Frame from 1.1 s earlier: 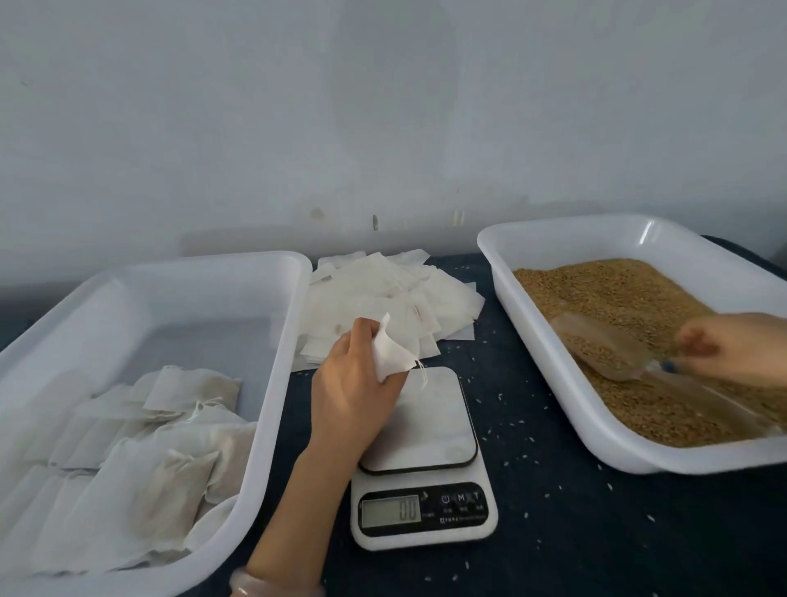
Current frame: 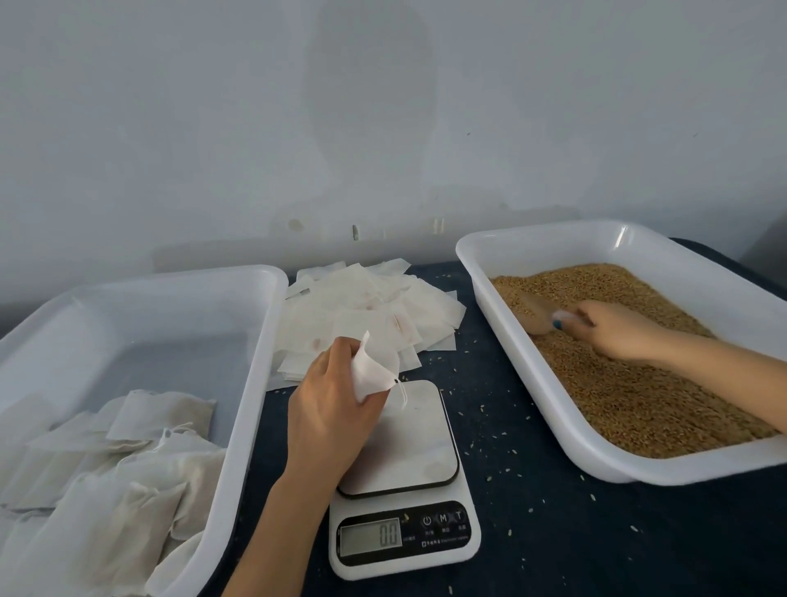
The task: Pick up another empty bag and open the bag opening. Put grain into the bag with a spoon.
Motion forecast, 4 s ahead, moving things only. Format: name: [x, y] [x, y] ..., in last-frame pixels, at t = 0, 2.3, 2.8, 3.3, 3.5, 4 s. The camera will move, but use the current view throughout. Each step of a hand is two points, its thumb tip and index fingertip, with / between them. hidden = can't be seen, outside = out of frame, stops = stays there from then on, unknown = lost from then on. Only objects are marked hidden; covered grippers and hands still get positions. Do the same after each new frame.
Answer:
clear plastic scoop: [547, 319] hidden [502, 343] [623, 320] [624, 348] [616, 352]
white drawstring filter bag: [371, 373] hidden [402, 392] [369, 383] [363, 385] [358, 373]

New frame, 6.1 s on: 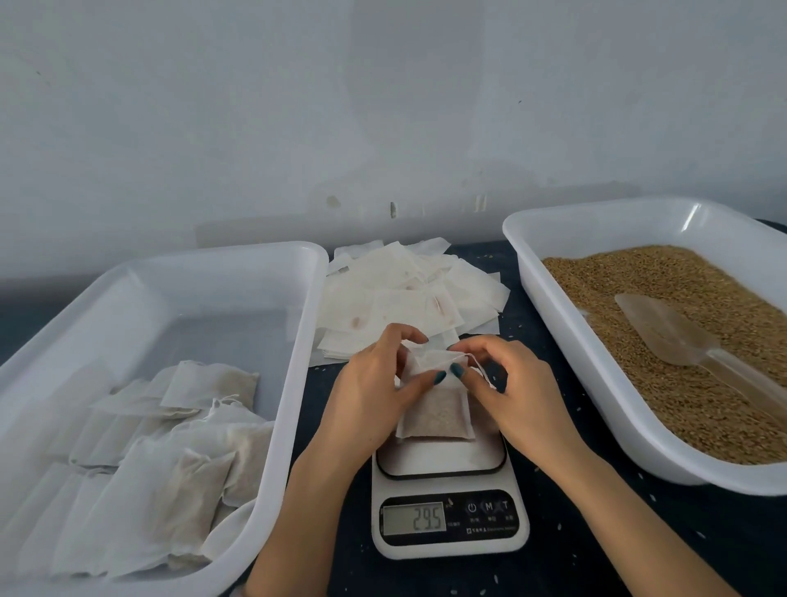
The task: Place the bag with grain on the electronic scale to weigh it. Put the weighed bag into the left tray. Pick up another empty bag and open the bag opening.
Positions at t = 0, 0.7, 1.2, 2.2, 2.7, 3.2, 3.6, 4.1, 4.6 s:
white drawstring filter bag: [434, 396] [281, 327] [230, 378] stops
white drawstring filter bag: hidden hidden [399, 316] [400, 319] [435, 307] [443, 315] [443, 309] [451, 292] [452, 335]
left hand: [441, 369]/[423, 341] [270, 285]/[243, 307] [224, 382]/[218, 383] [388, 334]/[381, 313] [417, 306]/[413, 311] [432, 318]/[413, 329] [427, 306]/[382, 283] [453, 344]/[455, 295] [436, 309]/[419, 288]
right hand: [453, 367]/[450, 348] [275, 261]/[265, 268] [219, 378]/[236, 350] [410, 316]/[424, 304] [453, 295]/[460, 291] [456, 320]/[472, 303] [461, 317]/[488, 320] [474, 304]/[488, 303] [462, 322]/[484, 319]

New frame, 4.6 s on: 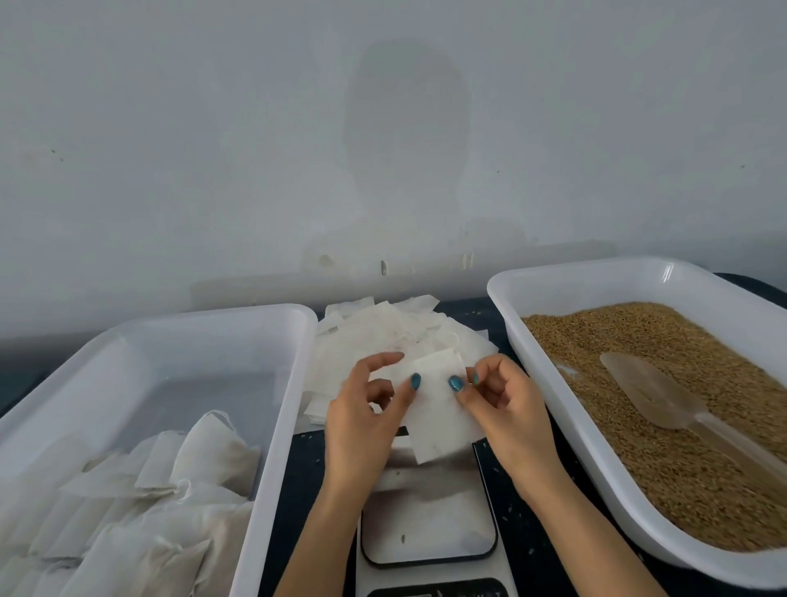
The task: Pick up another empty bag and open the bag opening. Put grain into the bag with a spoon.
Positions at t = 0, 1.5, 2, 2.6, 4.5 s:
clear plastic scoop: [674, 405] [674, 405] [674, 405] [674, 405] [621, 372]
white drawstring filter bag: [437, 404] [450, 385] [431, 373] [425, 417] [419, 402]
left hand: [420, 376]/[404, 354] [436, 408]/[438, 402] [433, 400]/[418, 356] [432, 435]/[417, 393] [408, 415]/[399, 390]
right hand: [448, 387]/[469, 385] [434, 390]/[445, 401] [453, 392]/[467, 394] [432, 395]/[448, 392] [657, 368]/[680, 377]

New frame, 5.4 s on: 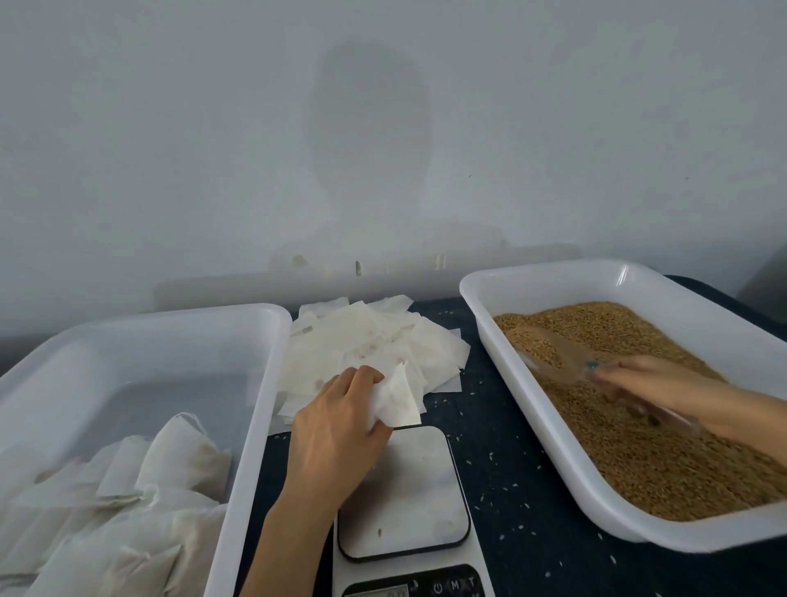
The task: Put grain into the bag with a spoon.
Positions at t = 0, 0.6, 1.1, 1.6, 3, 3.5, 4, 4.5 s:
clear plastic scoop: [574, 362] [533, 368] [525, 370] [493, 377] [492, 377] [542, 405] [571, 421] [497, 431]
white drawstring filter bag: [395, 399] [390, 387] [400, 404] [415, 410] [414, 413] [398, 422] [405, 435] [401, 441]
left hand: [381, 412]/[379, 383] [405, 408]/[402, 382] [411, 426]/[400, 406] [429, 431]/[414, 399] [440, 425]/[432, 389] [410, 380]/[425, 394] [404, 391]/[441, 405] [403, 401]/[409, 432]
right hand: [591, 378]/[591, 392] [581, 357]/[556, 380] [574, 349]/[560, 373] [531, 341]/[547, 373] [556, 329]/[566, 369] unknown

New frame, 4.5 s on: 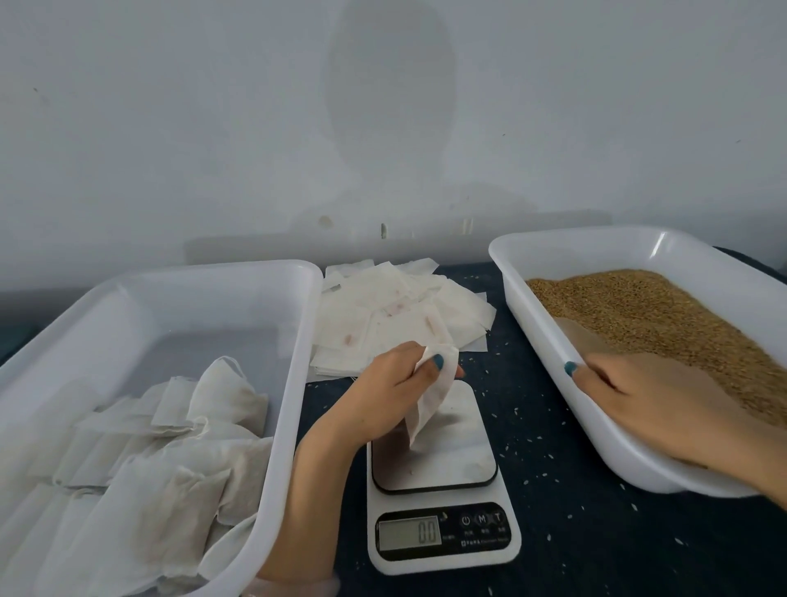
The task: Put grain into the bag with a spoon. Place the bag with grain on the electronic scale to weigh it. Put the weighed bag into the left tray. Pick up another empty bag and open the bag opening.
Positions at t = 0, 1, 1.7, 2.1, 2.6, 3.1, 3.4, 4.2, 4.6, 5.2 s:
white drawstring filter bag: [430, 391] [440, 392] [439, 391] [423, 406] [247, 373] [247, 387] [248, 397] stops
white drawstring filter bag: hidden hidden hidden hidden [414, 321] [414, 321] [414, 321] [413, 325] [416, 350] [411, 354]
white plastic tray of grain: [658, 357] [634, 363] [624, 359] stops
left hand: [435, 353]/[440, 382] [447, 377]/[431, 389] [455, 381]/[437, 381] [395, 395]/[400, 377] [229, 357]/[209, 362] [311, 365]/[326, 338] [409, 354]/[413, 330] [401, 334]/[398, 334] [417, 383]/[411, 317] [404, 373]/[406, 318]
right hand: [569, 361]/[605, 400] [520, 355]/[505, 317] [453, 372]/[439, 335] [450, 412]/[435, 347] [470, 433]/[446, 387] [432, 417]/[406, 385] [441, 337]/[437, 315] [467, 311]/[432, 347] [424, 342]/[421, 344] [404, 355]/[416, 377]

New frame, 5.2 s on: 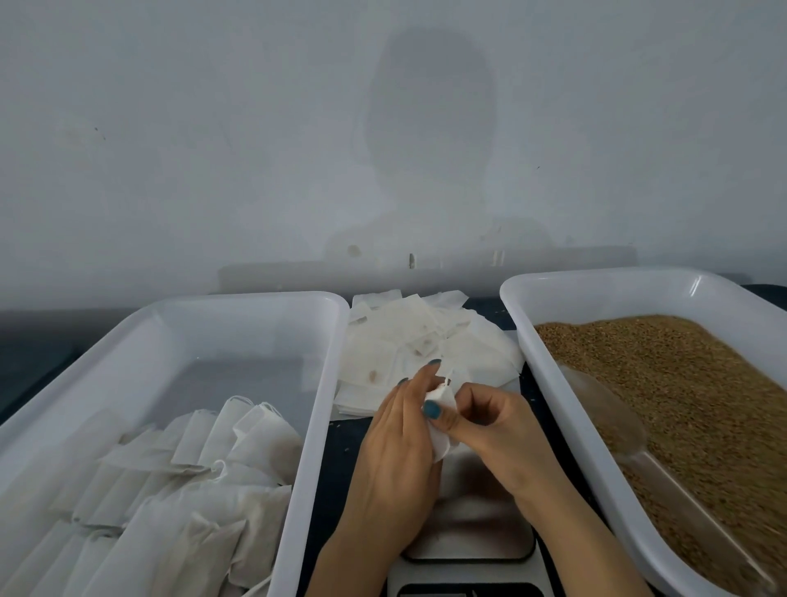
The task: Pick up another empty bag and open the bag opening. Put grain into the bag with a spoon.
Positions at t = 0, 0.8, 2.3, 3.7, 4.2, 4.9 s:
clear plastic scoop: [621, 433] [621, 433] [621, 433] [648, 398] [582, 361] [636, 379]
white drawstring filter bag: [440, 412] [433, 409] [427, 424] [473, 451] stops
left hand: [430, 424]/[434, 364] [440, 413]/[441, 370] [460, 437]/[430, 386] [490, 469]/[475, 430] [486, 475]/[478, 431] [490, 470]/[477, 429]
right hand: [431, 408]/[443, 429] [432, 411]/[441, 405] [442, 396]/[440, 405] [709, 399]/[750, 433] [620, 397]/[612, 399] [685, 384]/[685, 410]

